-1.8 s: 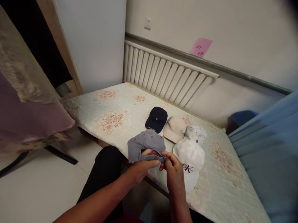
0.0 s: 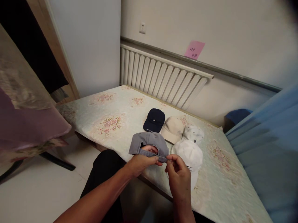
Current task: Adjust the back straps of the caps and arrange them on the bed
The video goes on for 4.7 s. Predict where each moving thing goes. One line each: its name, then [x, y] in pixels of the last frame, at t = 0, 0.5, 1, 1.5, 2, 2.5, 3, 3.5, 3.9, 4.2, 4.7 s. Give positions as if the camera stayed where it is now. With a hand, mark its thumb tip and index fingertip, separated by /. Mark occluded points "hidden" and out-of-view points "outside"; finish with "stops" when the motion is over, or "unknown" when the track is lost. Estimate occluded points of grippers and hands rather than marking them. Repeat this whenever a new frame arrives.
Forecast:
gray baseball cap: [149, 145] [148, 144] [148, 143] [146, 143] [148, 150] [138, 185] [142, 169] [135, 165] stops
left hand: [160, 159]/[158, 154] [158, 157]/[159, 154] [158, 157]/[158, 142] [156, 154]/[157, 149] outside/[158, 213] [153, 157]/[157, 152] [152, 146]/[152, 146] [146, 158]/[145, 160] [147, 166]/[147, 167] stops
right hand: [168, 160]/[167, 159] [166, 159]/[165, 156] [169, 159]/[168, 161] [171, 158]/[169, 155] [175, 156]/[175, 155] [164, 156]/[163, 157] [161, 140]/[162, 140] [153, 153]/[153, 154] [149, 157]/[150, 157] [149, 163]/[150, 160] [148, 167]/[149, 165]

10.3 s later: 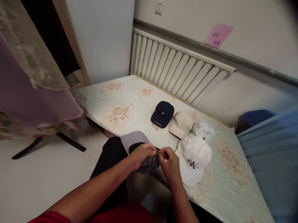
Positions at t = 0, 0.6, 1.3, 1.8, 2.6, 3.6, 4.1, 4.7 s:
left hand: [158, 153]/[156, 152] [158, 154]/[157, 152] [159, 154]/[157, 153] [159, 154]/[157, 153] [160, 157]/[158, 154] [161, 158]/[163, 154] [161, 159]/[163, 157] [162, 160]/[164, 158]
right hand: [161, 154]/[160, 153] [161, 153]/[162, 153] [161, 154]/[161, 154] [161, 155]/[161, 154] [161, 155]/[162, 154] [163, 154]/[165, 154] [165, 155]/[166, 156] [164, 156]/[164, 158]

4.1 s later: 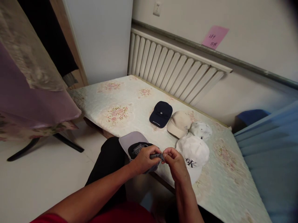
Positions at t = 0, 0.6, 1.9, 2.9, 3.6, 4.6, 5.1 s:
gray baseball cap: [137, 151] [137, 150] [137, 151] [138, 159] [150, 144] [140, 149] [140, 148]
left hand: [159, 158]/[161, 156] [160, 159]/[162, 157] [158, 157]/[159, 152] [142, 162]/[145, 160] [150, 125]/[155, 128] [150, 162]/[149, 157] [149, 163]/[149, 157]
right hand: [163, 154]/[164, 155] [162, 156]/[163, 157] [163, 155]/[163, 151] [155, 158]/[156, 161] [167, 147]/[165, 148] [152, 159]/[151, 163] [151, 161]/[148, 163]

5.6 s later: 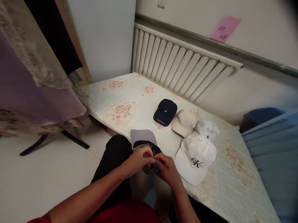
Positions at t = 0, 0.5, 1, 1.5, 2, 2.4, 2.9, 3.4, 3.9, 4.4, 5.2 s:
gray baseball cap: [145, 148] [146, 150] [146, 151] [146, 153] [146, 154] [146, 157] [144, 154] [143, 153] [143, 154] [143, 163] [147, 202]
left hand: [155, 161]/[152, 158] [150, 154]/[147, 157] [144, 154]/[148, 151] [146, 155]/[148, 159] [151, 165]/[151, 165] [146, 168]/[146, 168] [148, 172]/[147, 173] [145, 175]/[144, 177] [142, 174]/[142, 176] [134, 166]/[131, 170] [158, 177]/[157, 177]
right hand: [155, 161]/[153, 165] [155, 163]/[155, 166] [157, 165]/[156, 167] [156, 165]/[153, 167] [155, 167]/[153, 169] [158, 171]/[156, 175] [155, 172]/[152, 175] [152, 172]/[151, 176] [162, 160]/[155, 155] [162, 159]/[153, 157] [163, 179]/[162, 181]

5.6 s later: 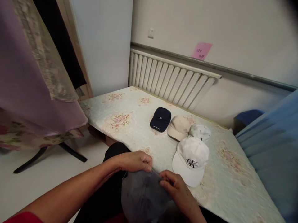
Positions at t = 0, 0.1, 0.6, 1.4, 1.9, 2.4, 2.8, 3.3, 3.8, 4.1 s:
gray baseball cap: [145, 195] [144, 195] [145, 192] [146, 149] [149, 141] [148, 145] [147, 148] [147, 139] [150, 145] [149, 146]
left hand: [149, 171]/[148, 173] [150, 172]/[148, 173] [148, 174]/[145, 175] [148, 131]/[146, 135] [147, 130]/[147, 132] [149, 135]/[150, 136] [149, 138]/[150, 139] [148, 126]/[148, 128] [150, 137]/[150, 137] [151, 141]/[152, 141]
right hand: [161, 181]/[159, 184] [161, 181]/[160, 185] [161, 183]/[162, 188] [157, 135]/[160, 140] [154, 127]/[156, 129] [153, 132]/[156, 136] [153, 140]/[155, 144] [152, 127]/[155, 130] [155, 141]/[156, 142] [155, 142]/[153, 142]

